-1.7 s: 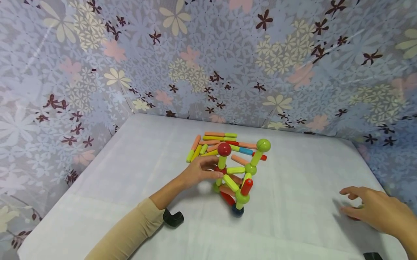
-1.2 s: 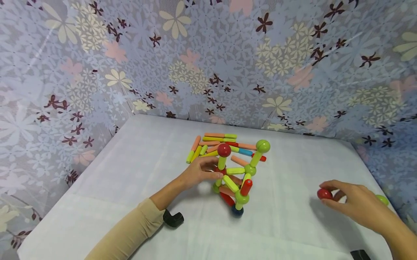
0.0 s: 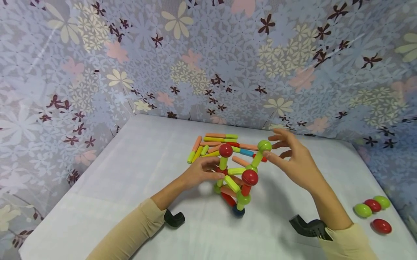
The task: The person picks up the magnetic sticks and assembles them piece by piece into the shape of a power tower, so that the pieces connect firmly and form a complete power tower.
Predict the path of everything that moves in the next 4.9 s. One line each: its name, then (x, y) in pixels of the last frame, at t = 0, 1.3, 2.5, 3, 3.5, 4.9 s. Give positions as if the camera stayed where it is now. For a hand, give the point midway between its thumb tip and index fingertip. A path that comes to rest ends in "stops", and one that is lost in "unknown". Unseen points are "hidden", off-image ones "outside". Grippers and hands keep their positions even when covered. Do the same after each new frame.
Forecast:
magnetic stick-and-ball tower: (238, 182) (235, 183) (233, 179) (231, 168) (237, 173) (239, 173)
red magnetic ball: (250, 177) (250, 177) (248, 173) (252, 155) (259, 157) (259, 158)
long orange stick: (240, 161) (240, 161) hidden (257, 165) (257, 146) (245, 157)
left hand: (230, 169) (230, 171) (229, 180) (228, 173) (228, 185) (241, 135)
right hand: (271, 144) (259, 165) (260, 172) (260, 165) (258, 159) (254, 163)

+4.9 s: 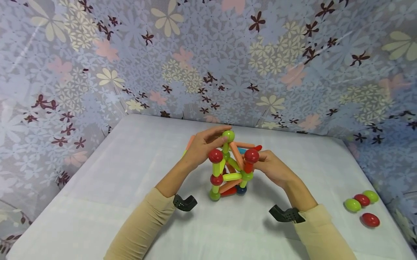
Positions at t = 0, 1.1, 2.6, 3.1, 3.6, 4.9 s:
magnetic stick-and-ball tower: (231, 170) (228, 177) stops
red magnetic ball: (251, 156) (238, 143) (239, 142) (238, 143) (238, 143) (233, 143)
long orange stick: (237, 155) (226, 159) (226, 158) (226, 159) (226, 159) (223, 161)
left hand: (233, 133) (227, 151) (232, 145) (234, 142) (236, 146) (236, 152)

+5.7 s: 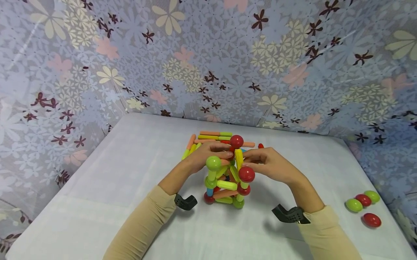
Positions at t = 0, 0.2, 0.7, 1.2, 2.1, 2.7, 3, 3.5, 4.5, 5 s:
red magnetic ball: (237, 142) (236, 142) (235, 142) (212, 157) (208, 161) stops
long orange stick: (225, 162) (225, 162) (224, 162) (228, 177) stops
long yellow stick: (239, 159) (238, 159) (238, 159) (227, 162) (221, 161) stops
long orange stick: (248, 144) (248, 144) (248, 144) (248, 144) (248, 148) (249, 150) (251, 146) (255, 138) (237, 161) (235, 159)
right hand: (246, 162) (245, 162) (248, 183) (249, 166) (251, 147) (257, 150) (257, 150) (258, 135) (246, 169) (247, 180)

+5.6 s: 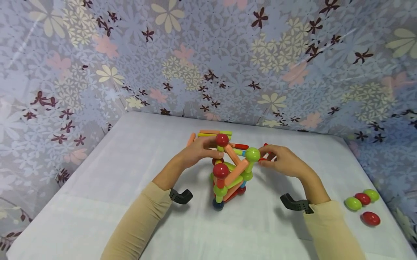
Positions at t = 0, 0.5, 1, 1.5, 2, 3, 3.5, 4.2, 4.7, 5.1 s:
red magnetic ball: (221, 171) (220, 171) (220, 171) (220, 171) (222, 173) (250, 176) stops
long orange stick: (237, 172) (236, 172) (237, 173) (237, 172) (238, 173) (236, 163) stops
long yellow stick: (218, 162) (218, 162) (218, 162) (218, 162) (218, 164) (227, 180) stops
long orange stick: (232, 155) (232, 155) (232, 155) (232, 156) (231, 157) (221, 164) stops
short red stick: (263, 160) (266, 157) (240, 139) (234, 146) (237, 148) (220, 154) stops
short blue stick: (245, 154) (245, 154) (245, 154) hidden hidden (247, 157) (251, 160) (243, 150) (241, 158) (240, 158)
left hand: (231, 146) (229, 139) (229, 139) (229, 139) (226, 137) (236, 139) stops
right hand: (261, 160) (264, 153) (248, 139) (241, 146) (251, 165) (247, 159) (251, 158) (250, 145) (246, 152) (250, 162)

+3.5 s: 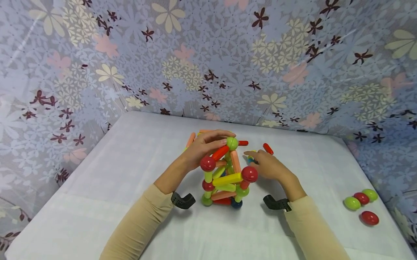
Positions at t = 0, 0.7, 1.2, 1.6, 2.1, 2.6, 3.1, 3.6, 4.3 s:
red magnetic ball: (250, 174) (249, 174) (249, 174) (249, 174) (251, 165) (248, 148) stops
long yellow stick: (227, 179) (227, 180) (227, 179) (227, 179) (230, 177) (244, 164) (243, 164) stops
long orange stick: (221, 163) (221, 164) (221, 164) (220, 164) (222, 170) (224, 176) stops
short red stick: (220, 152) (220, 153) (220, 153) (220, 153) (218, 154) (228, 166) stops
short blue stick: (251, 160) (243, 150) (240, 157) (240, 157) (238, 154) (232, 151) stops
short lime green stick: (250, 153) hidden hidden hidden hidden hidden (255, 159) (260, 144) (246, 164)
left hand: (235, 138) (234, 139) (235, 139) (235, 139) (229, 138) (227, 146) (233, 146) stops
right hand: (251, 158) (250, 145) (246, 152) (250, 162) (256, 163) (255, 148) (254, 159) (265, 145) (253, 165)

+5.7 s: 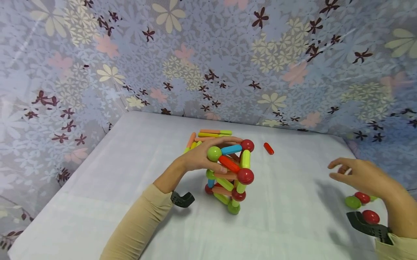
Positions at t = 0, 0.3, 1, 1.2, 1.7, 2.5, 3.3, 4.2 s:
short red stick: (268, 148) (268, 148) (268, 148) (268, 148) (268, 148) (263, 156) (252, 130) (250, 131)
right hand: (329, 172) (345, 191) (344, 193) (337, 186) (286, 149) (265, 156) (255, 134) unknown

